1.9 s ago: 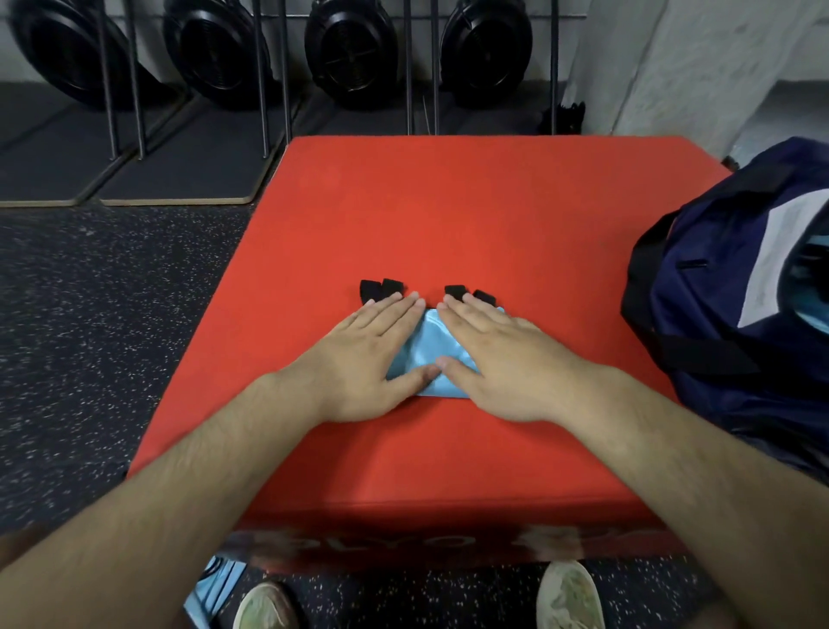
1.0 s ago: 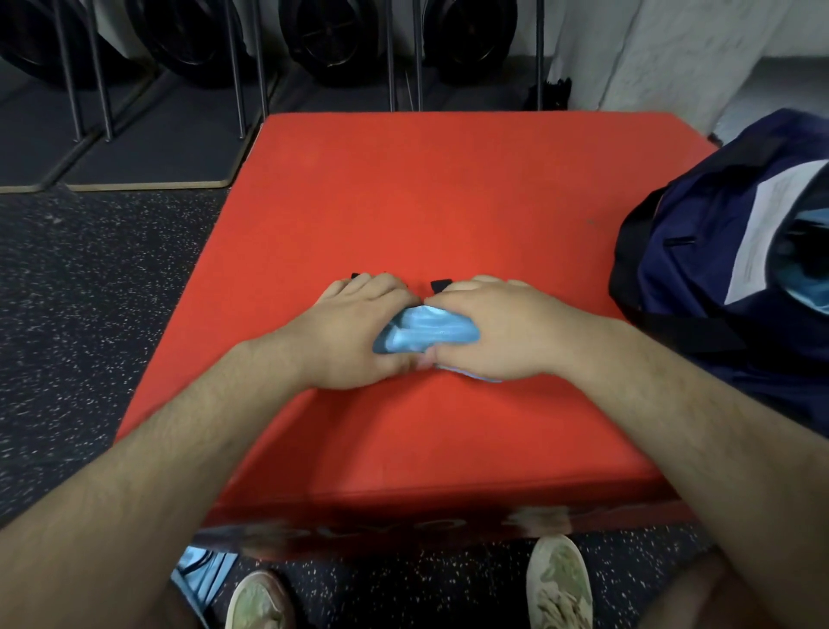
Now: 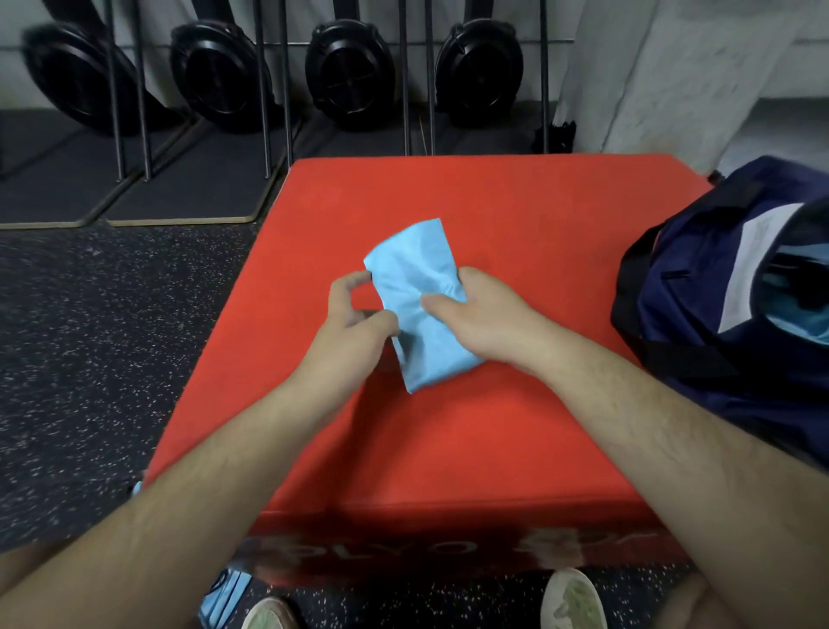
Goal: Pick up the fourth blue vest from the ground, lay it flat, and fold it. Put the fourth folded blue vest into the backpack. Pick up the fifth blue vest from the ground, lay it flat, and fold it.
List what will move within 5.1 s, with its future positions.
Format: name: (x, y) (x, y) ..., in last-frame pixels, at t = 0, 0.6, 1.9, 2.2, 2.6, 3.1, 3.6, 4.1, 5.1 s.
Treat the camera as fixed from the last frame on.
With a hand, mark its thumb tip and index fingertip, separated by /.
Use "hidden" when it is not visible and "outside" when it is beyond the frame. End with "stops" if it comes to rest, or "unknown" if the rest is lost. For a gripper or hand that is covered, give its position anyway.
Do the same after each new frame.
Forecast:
light blue vest: (421, 301) (448, 274) outside outside (802, 276) (791, 282) (756, 290) (819, 301) (819, 301)
navy backpack: (736, 305) (736, 305) outside outside outside outside outside outside outside
left hand: (401, 324)/(381, 275) (442, 317)/(438, 260) (797, 274)/(809, 243) (750, 269)/(762, 262) (756, 272)/(762, 231) (736, 292)/(754, 235) (750, 268)/(769, 247) (443, 263)/(428, 265) outside
right hand: (422, 296)/(434, 305) (461, 282)/(457, 238) outside outside (785, 278)/outside (751, 279)/(775, 261) outside (493, 284)/(483, 251) outside/(69, 628)

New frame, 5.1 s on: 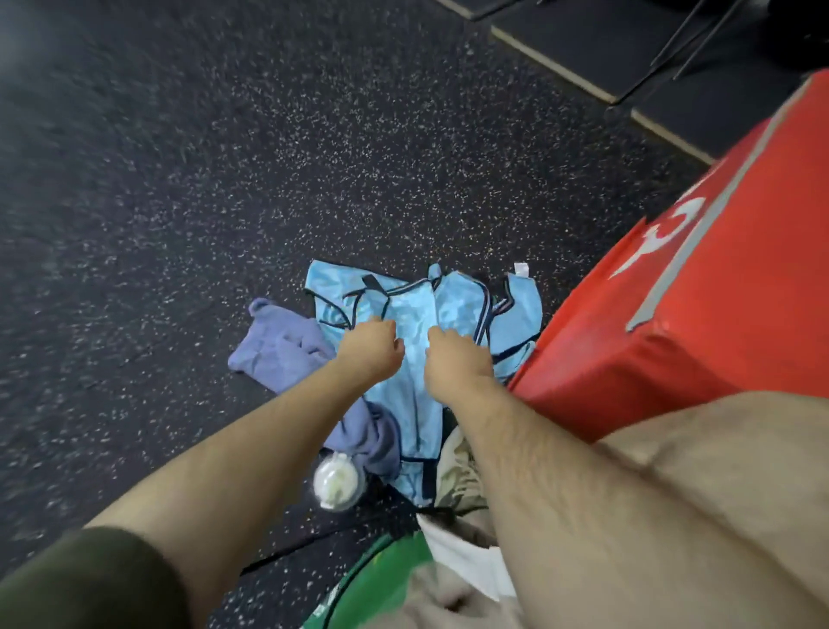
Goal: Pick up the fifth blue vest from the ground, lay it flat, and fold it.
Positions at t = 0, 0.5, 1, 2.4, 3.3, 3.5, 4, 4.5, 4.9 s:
light blue vest: (414, 344) (405, 348) (408, 342) hidden hidden hidden hidden outside outside
left hand: (398, 336)/(387, 337) (378, 372)/(363, 370) (381, 351)/(372, 358) unknown

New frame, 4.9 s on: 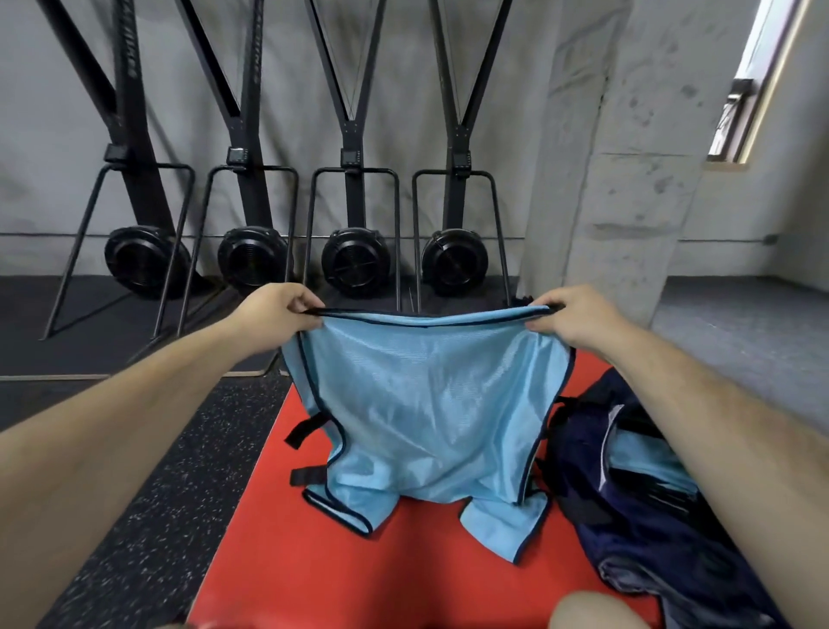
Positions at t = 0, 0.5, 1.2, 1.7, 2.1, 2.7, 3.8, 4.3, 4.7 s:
light blue vest: (425, 412) (425, 409) (439, 422) (447, 424) (422, 399) (412, 374) (402, 362) (413, 369) (384, 380)
left hand: (320, 323)/(320, 312) (311, 309)/(319, 302) (452, 322)/(446, 316) (442, 325)/(440, 316) (308, 297)/(320, 285) (267, 266)/(308, 259) (362, 270)/(344, 256) (277, 270)/(305, 266) (333, 272)/(304, 265)
right hand: (527, 325)/(525, 315) (524, 324)/(531, 324) (453, 320)/(456, 324) (460, 323)/(488, 314) (535, 294)/(529, 277) (537, 254)/(513, 258) (470, 280)/(488, 272) (528, 292)/(503, 290) (529, 291)/(502, 291)

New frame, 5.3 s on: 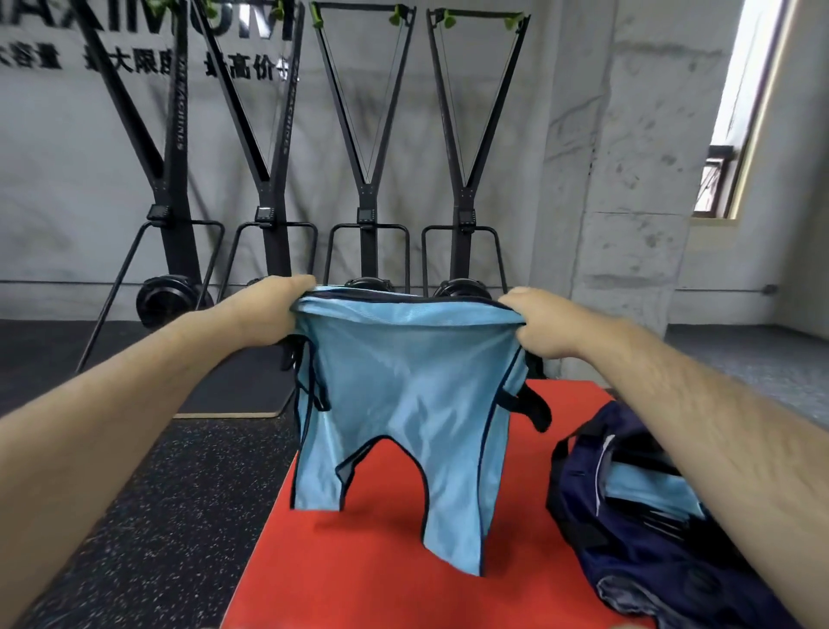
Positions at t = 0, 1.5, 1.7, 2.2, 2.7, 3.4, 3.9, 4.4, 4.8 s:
light blue vest: (404, 386) (407, 458) (403, 477) (403, 441) (406, 458) (407, 493) (408, 508) (406, 501) (408, 490)
left hand: (289, 315)/(303, 307) (337, 494)/(351, 475) (344, 521)/(357, 499) (353, 474)/(361, 457) (346, 514)/(367, 493) (338, 587)/(359, 568) (431, 609)/(422, 599) (483, 564)/(475, 548) (495, 511)/(488, 496)
right hand: (526, 327)/(500, 330) (489, 486)/(484, 478) (479, 513)/(478, 498) (469, 476)/(468, 459) (471, 502)/(459, 491) (502, 568)/(497, 554) (493, 590)/(500, 580) (522, 548)/(502, 527) (521, 512)/(515, 508)

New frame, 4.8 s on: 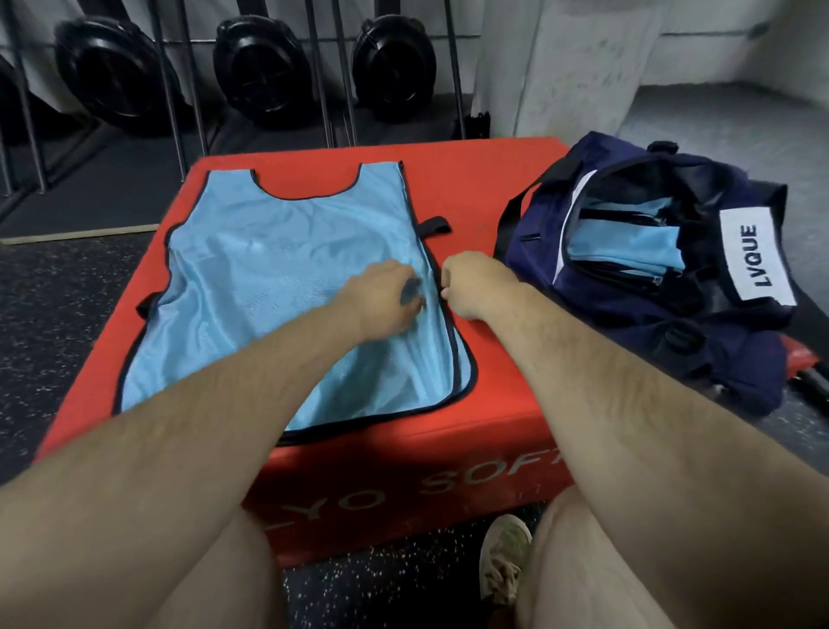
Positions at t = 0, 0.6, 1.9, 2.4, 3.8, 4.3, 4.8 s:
light blue vest: (301, 285) (303, 284) (316, 291) (302, 288) (318, 287) (315, 283) (316, 299)
left hand: (422, 297)/(414, 280) (404, 310)/(410, 284) (153, 313)/(170, 293) (139, 295)/(131, 304) (139, 256)/(149, 223) (197, 235)/(220, 262) (258, 263)/(255, 242)
right hand: (456, 293)/(449, 290) (439, 299)/(425, 282) (183, 328)/(184, 317) (178, 314)/(169, 306) (195, 272)/(198, 246) (213, 292)/(204, 243) (277, 268)/(283, 240)

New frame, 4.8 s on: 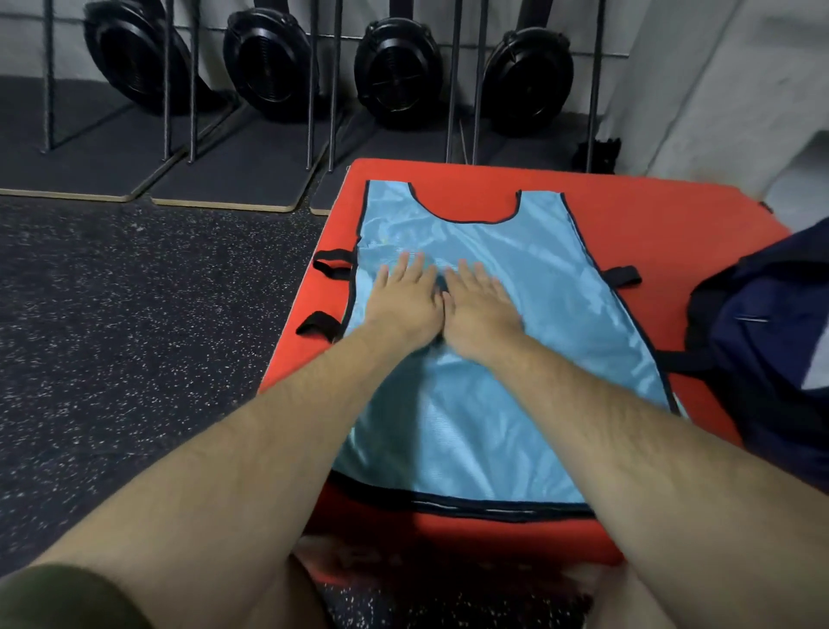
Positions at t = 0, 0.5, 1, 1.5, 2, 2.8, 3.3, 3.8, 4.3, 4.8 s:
light blue vest: (479, 335) (491, 335) (504, 342) (517, 378) (523, 395) (520, 394) (519, 403) (535, 417) (537, 395) (557, 380)
left hand: (433, 288)/(427, 263) (474, 306)/(462, 276) (503, 353)/(487, 317) (527, 504)/(501, 449) (456, 539)/(460, 485) (373, 523)/(412, 503) (394, 522)/(414, 524) (380, 529)/(386, 528) (374, 472)/(380, 473) (342, 371)/(330, 382)
right hand: (449, 296)/(454, 266) (558, 321)/(569, 292) (576, 347)/(582, 314) (535, 497)/(524, 448) (554, 505)/(562, 516) (621, 522)/(582, 492) (712, 534)/(702, 522) (688, 569)/(683, 542) (710, 517)/(703, 513) (798, 428)/(774, 417)

